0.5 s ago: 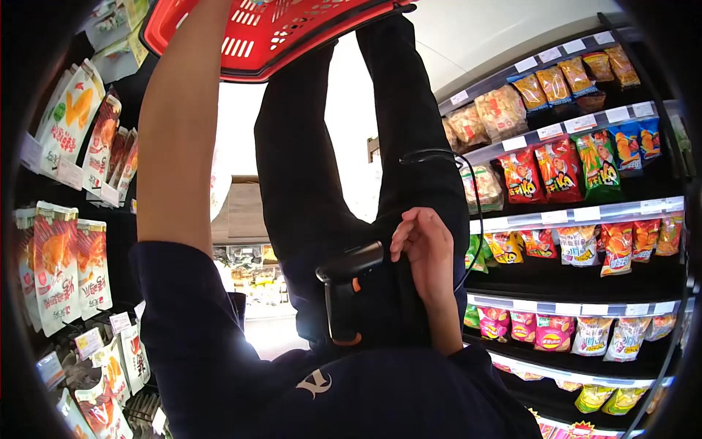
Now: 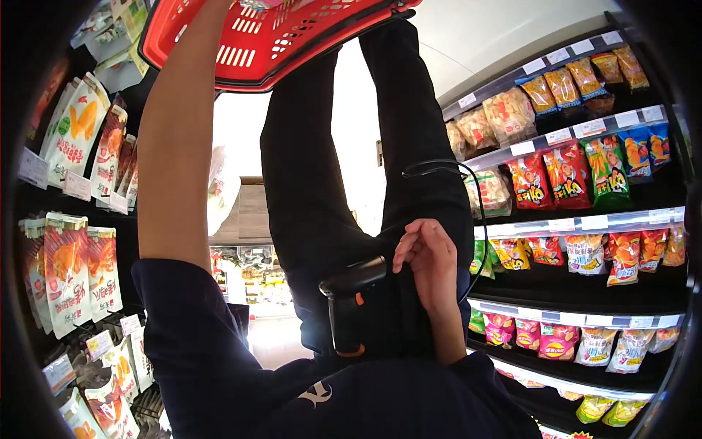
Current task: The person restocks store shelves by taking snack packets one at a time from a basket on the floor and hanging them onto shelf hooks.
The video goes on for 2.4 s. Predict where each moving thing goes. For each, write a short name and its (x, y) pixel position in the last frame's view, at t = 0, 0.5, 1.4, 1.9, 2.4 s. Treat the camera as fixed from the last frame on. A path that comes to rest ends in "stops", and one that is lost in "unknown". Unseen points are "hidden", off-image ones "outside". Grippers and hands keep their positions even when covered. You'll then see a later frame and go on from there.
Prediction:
pink snack packet: hidden hidden outside (202, 58) (223, 187)

